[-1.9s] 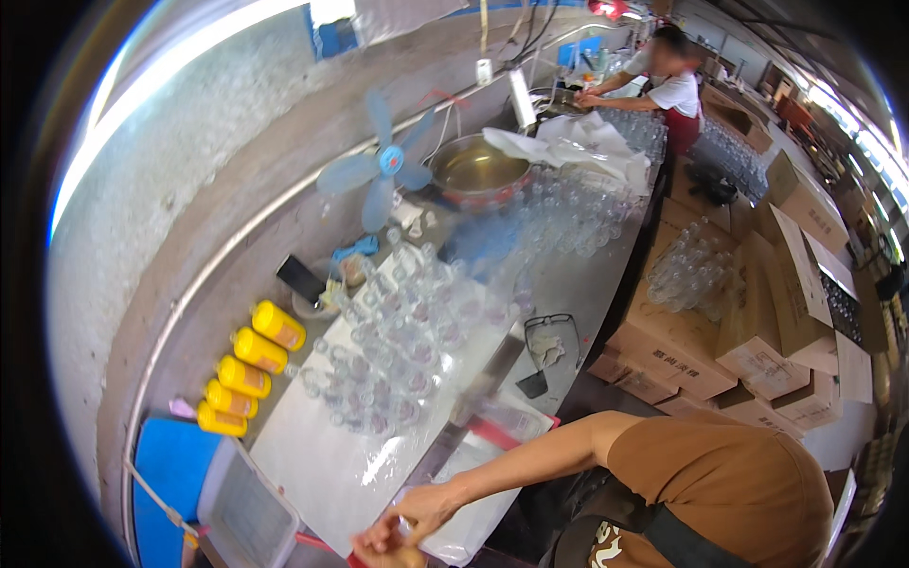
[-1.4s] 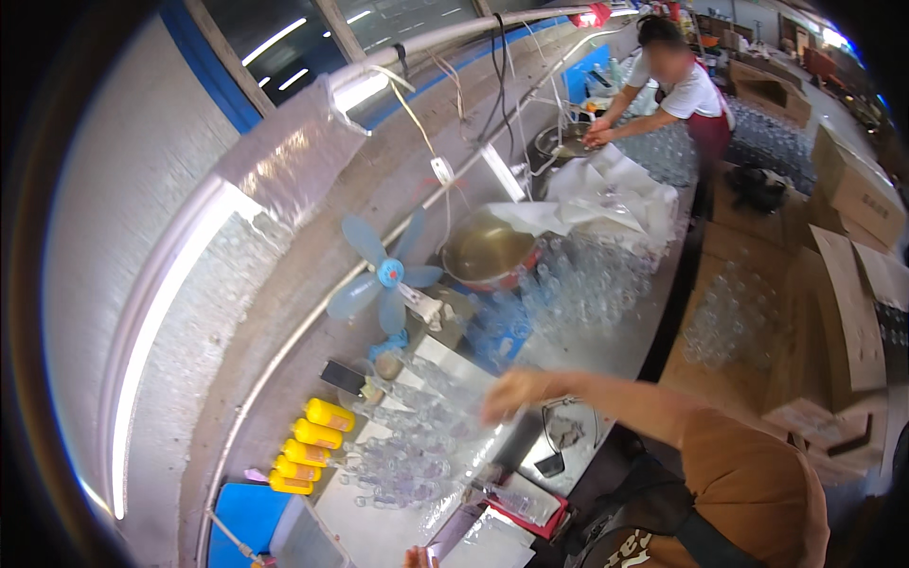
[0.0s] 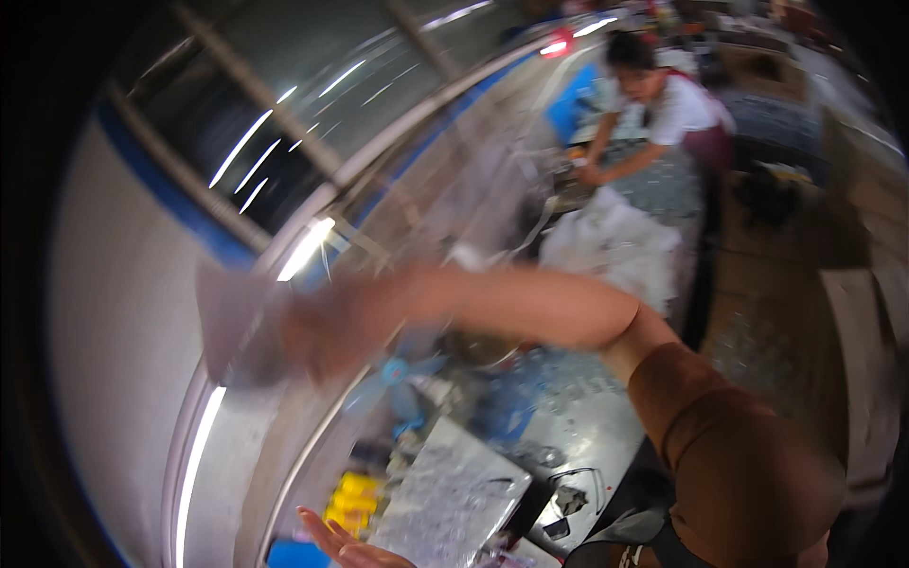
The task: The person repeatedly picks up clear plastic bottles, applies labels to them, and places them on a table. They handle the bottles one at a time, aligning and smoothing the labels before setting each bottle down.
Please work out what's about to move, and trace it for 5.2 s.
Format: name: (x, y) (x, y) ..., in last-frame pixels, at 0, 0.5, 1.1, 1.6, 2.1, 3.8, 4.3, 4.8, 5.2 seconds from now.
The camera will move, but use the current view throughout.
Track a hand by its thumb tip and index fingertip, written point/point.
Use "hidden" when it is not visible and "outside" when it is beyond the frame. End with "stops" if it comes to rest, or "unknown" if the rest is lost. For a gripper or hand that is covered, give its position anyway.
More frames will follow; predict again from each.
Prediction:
grey cloth towel: (253, 327) (599, 467) (724, 498) (736, 437) (701, 460) (349, 407) hidden hidden hidden
left hand: (335, 537)/(312, 510) (484, 455)/(486, 424) (689, 482)/(688, 459) (744, 409)/(719, 363) (725, 426)/(705, 386) (387, 341)/(384, 312) unknown
right hand: (318, 382)/(318, 363) (496, 511)/(490, 493) (711, 519)/(678, 545) (694, 503)/(679, 483) (731, 412)/(705, 407) (459, 447)/(423, 408) (575, 430)/(574, 423) (705, 498)/(706, 499) (783, 551)/(782, 556)

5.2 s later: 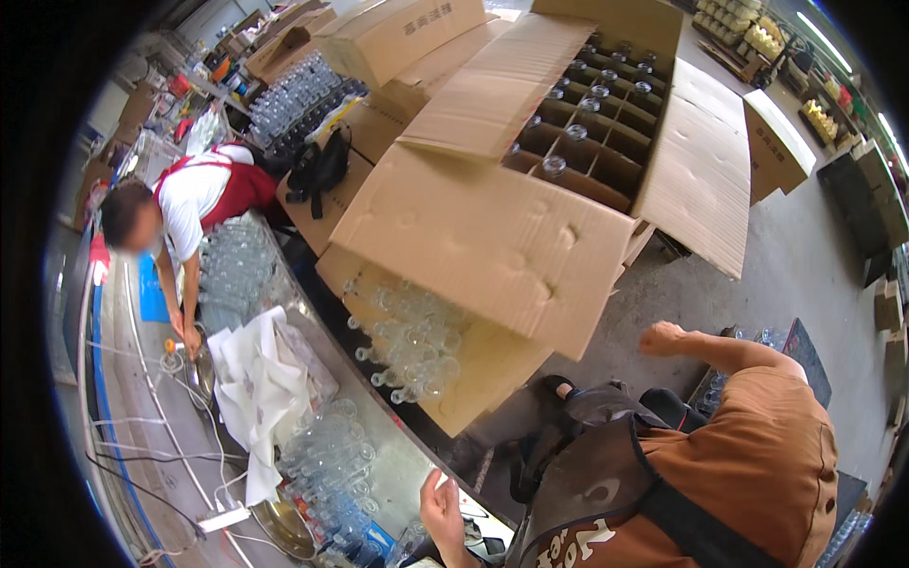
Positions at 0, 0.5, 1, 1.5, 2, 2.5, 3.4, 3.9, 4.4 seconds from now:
cardboard box of bottles with dividers: (561, 163) (557, 164) (545, 148) (537, 105) (537, 69) (518, 61) (530, 89) stops
left hand: (453, 485)/(438, 474) (518, 284)/(473, 203) (560, 174)/(486, 147) (459, 172)/(445, 181) (452, 112)/(444, 129) (413, 105)/(419, 117) (575, 433)/(558, 420) (574, 443)/(549, 431) (605, 421)/(586, 409)
right hand: (639, 350)/(645, 347) (673, 174)/(673, 152) (656, 173)/(658, 165) (611, 167)/(606, 173) (569, 123)/(562, 143) (544, 122)/(539, 130) (596, 392)/(586, 388) (579, 373)/(561, 362) (613, 404)/(595, 394)

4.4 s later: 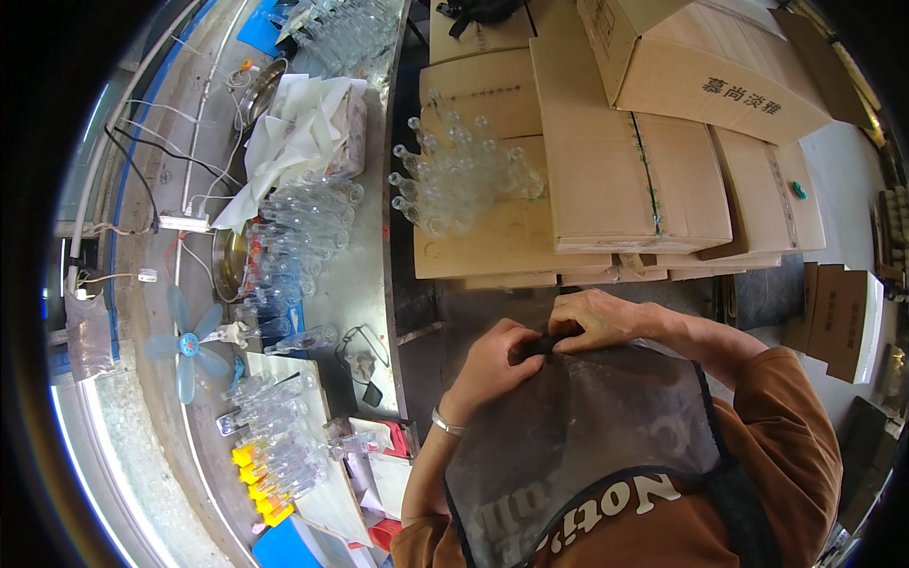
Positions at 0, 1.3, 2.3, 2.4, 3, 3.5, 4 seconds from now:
left hand: (542, 361)/(537, 336) (567, 342)/(555, 322) (562, 345)/(553, 322) (560, 344)/(552, 323) (557, 339)/(544, 314) (540, 363)/(529, 337) (553, 354)/(537, 333)
right hand: (561, 354)/(555, 332) (581, 337)/(564, 309) (577, 336)/(559, 313) (577, 335)/(559, 312) (577, 323)/(574, 307) (558, 354)/(543, 331) (565, 347)/(546, 330)

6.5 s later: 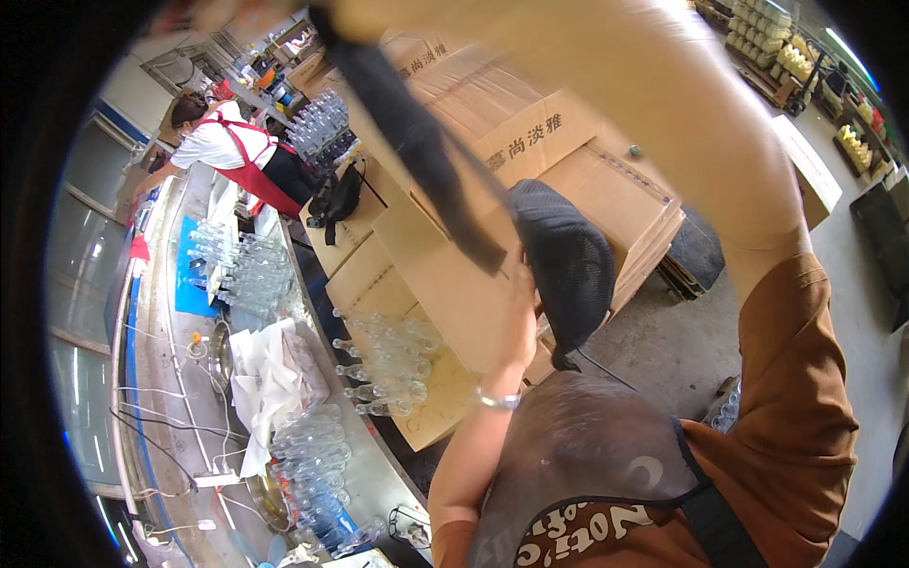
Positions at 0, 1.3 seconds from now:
black waist bag: (562, 263) (483, 272)
left hand: (518, 278)/(521, 258) (453, 322)/(467, 309)

